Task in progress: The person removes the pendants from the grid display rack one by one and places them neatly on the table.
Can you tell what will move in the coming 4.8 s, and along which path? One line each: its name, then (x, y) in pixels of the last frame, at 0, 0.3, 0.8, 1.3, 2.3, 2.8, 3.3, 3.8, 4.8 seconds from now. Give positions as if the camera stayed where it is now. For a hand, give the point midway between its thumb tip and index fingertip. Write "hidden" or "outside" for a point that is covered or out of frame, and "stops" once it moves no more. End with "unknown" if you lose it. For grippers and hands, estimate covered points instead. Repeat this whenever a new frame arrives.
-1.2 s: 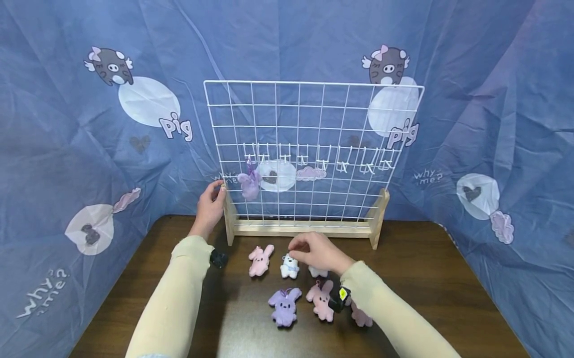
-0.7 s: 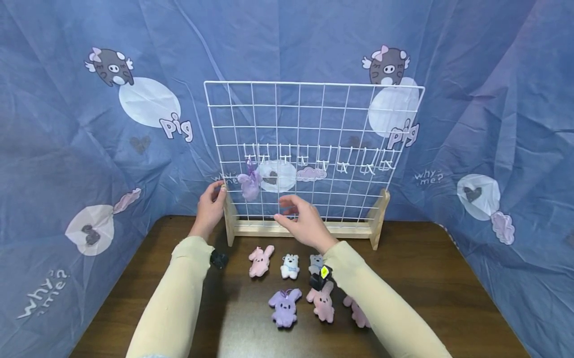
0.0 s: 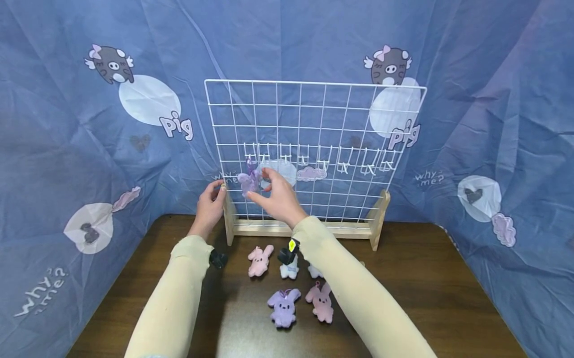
purple plush bunny pendant: (249, 183) (249, 183) (250, 180) (250, 191) (247, 193) (244, 191) (249, 200) (251, 225) (254, 262)
right hand: (254, 180) (250, 180) (246, 175) (249, 175) (249, 175) (247, 174) (251, 184) (253, 207) (254, 242)

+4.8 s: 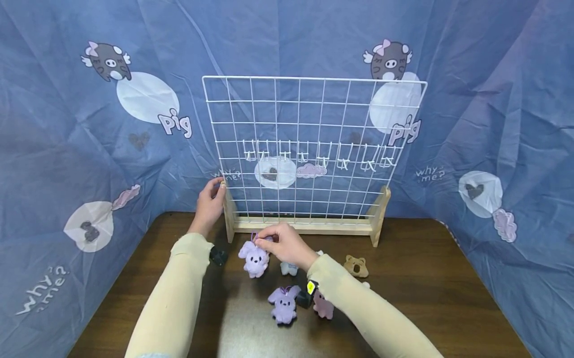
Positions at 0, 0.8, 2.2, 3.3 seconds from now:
purple plush bunny pendant: (255, 260) (246, 292) (239, 301) (243, 299)
right hand: (254, 239) (246, 271) (245, 284) (261, 274)

